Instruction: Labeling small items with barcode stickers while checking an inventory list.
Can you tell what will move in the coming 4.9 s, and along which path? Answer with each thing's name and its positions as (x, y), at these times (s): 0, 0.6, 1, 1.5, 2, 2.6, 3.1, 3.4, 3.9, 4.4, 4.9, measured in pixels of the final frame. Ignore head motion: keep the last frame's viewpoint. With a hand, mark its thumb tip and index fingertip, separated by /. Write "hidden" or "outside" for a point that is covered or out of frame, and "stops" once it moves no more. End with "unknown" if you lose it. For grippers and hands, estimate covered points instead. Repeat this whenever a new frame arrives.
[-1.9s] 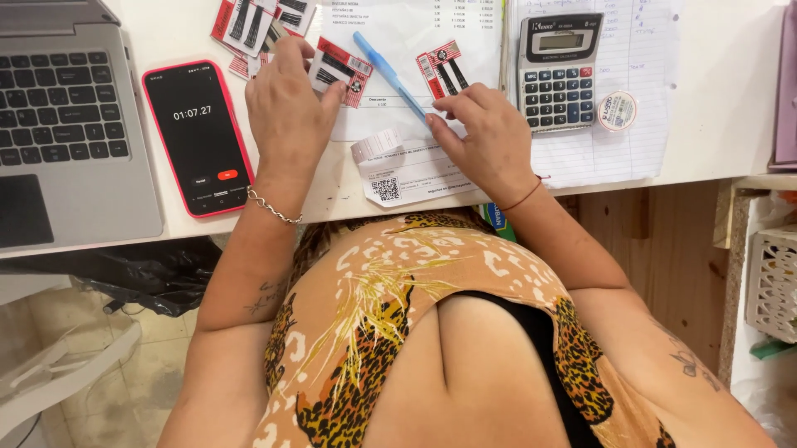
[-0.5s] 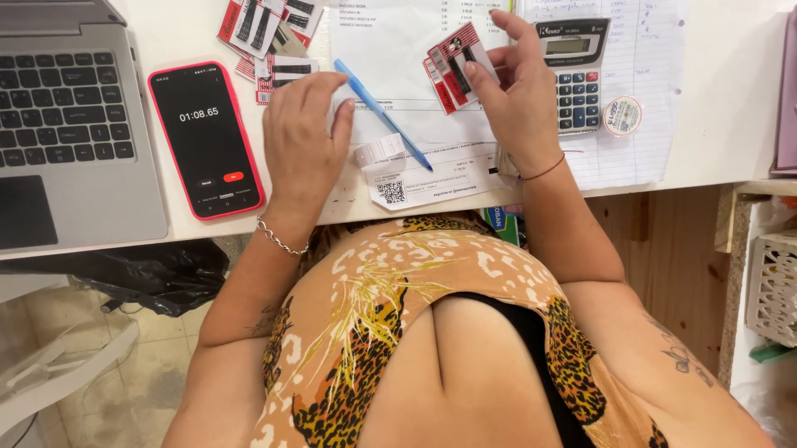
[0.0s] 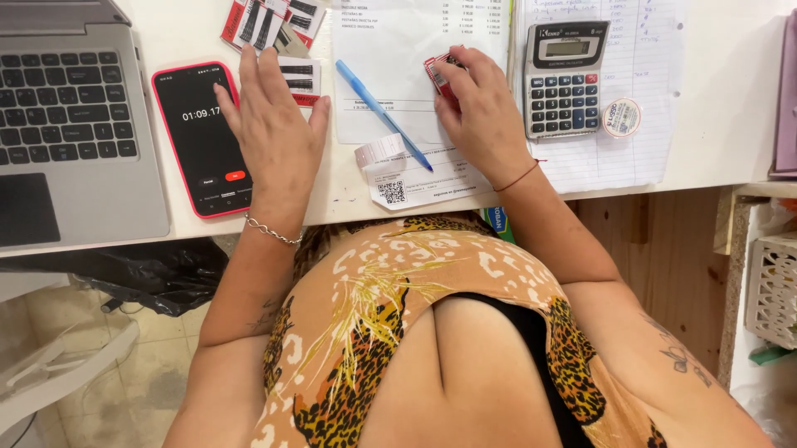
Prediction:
red and white packet of black hair clips: (294, 81) (306, 103) (367, 117) (369, 101) (360, 100) (361, 108) stops
red and white packet of black hair clips: (453, 72) (469, 70) stops
bunch of red and white hair clip packets: (271, 25) (276, 36) (269, 44) stops
left hand: (322, 99)/(270, 55) (285, 90)/(271, 42) (343, 99)/(322, 71) (356, 101)/(341, 76) (355, 95)/(334, 64) (356, 98)/(343, 76) (358, 101)/(343, 74) (354, 99)/(337, 72) (354, 99)/(339, 73) (355, 98)/(341, 77) (356, 100)/(346, 80)
right hand: (440, 93)/(440, 62) (405, 115)/(405, 94) (366, 148)/(367, 91) (384, 113)/(387, 81) (371, 85)/(381, 64) (370, 90)/(370, 75) (371, 91)/(367, 77) (372, 88)/(363, 76) (367, 89)/(366, 80) (365, 90)/(364, 80) (366, 83)/(370, 83)

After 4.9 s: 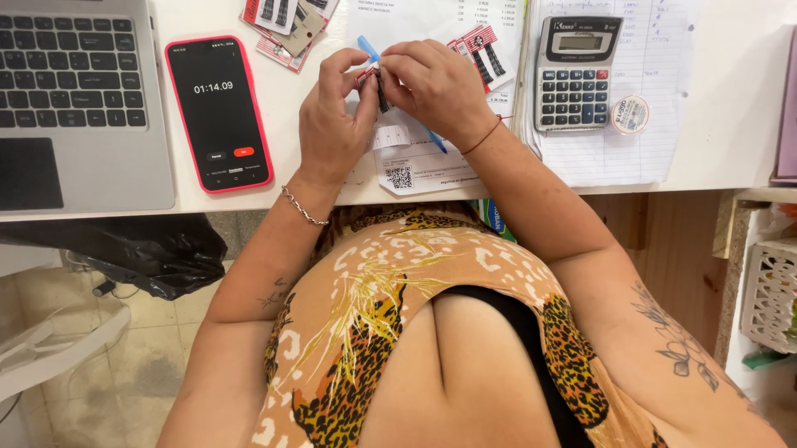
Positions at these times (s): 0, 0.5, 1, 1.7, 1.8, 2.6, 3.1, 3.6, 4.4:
red and white packet of black hair clips: (377, 90) (374, 83) (380, 80) (381, 77) (377, 78) (374, 89) (361, 89) stops
left hand: (371, 81)/(362, 60) (369, 80)/(361, 48) (372, 81)/(367, 46) (366, 78)/(362, 43) (363, 78)/(361, 46) (361, 78)/(364, 63) (307, 99)/(311, 94) (314, 123)/(317, 110) (343, 126)/(336, 106)
right hand: (381, 65)/(385, 65) (379, 63)/(377, 56) (392, 57)/(388, 59) (404, 41)/(397, 43) (409, 34)/(403, 33) (375, 69)/(373, 64) (377, 75)/(374, 71) (376, 76)/(373, 75) (444, 89)/(456, 62)

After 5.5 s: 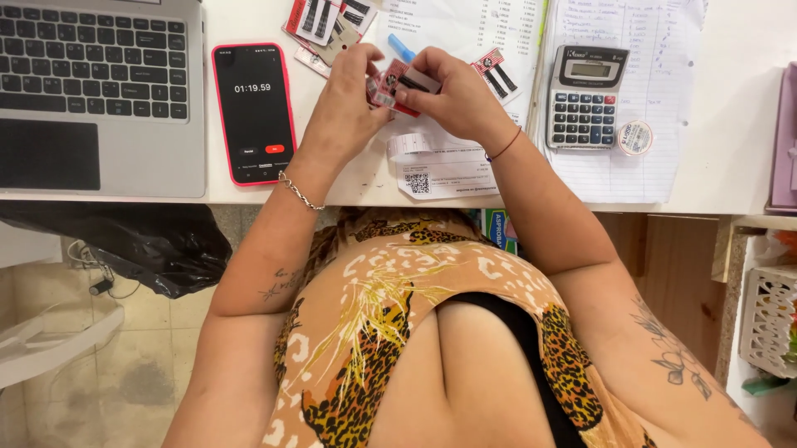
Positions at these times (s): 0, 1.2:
red and white packet of black hair clips: (403, 88) (384, 20)
bunch of red and white hair clip packets: (327, 27) (390, 17)
right hand: (400, 90)/(412, 81) (391, 3)/(409, 31)

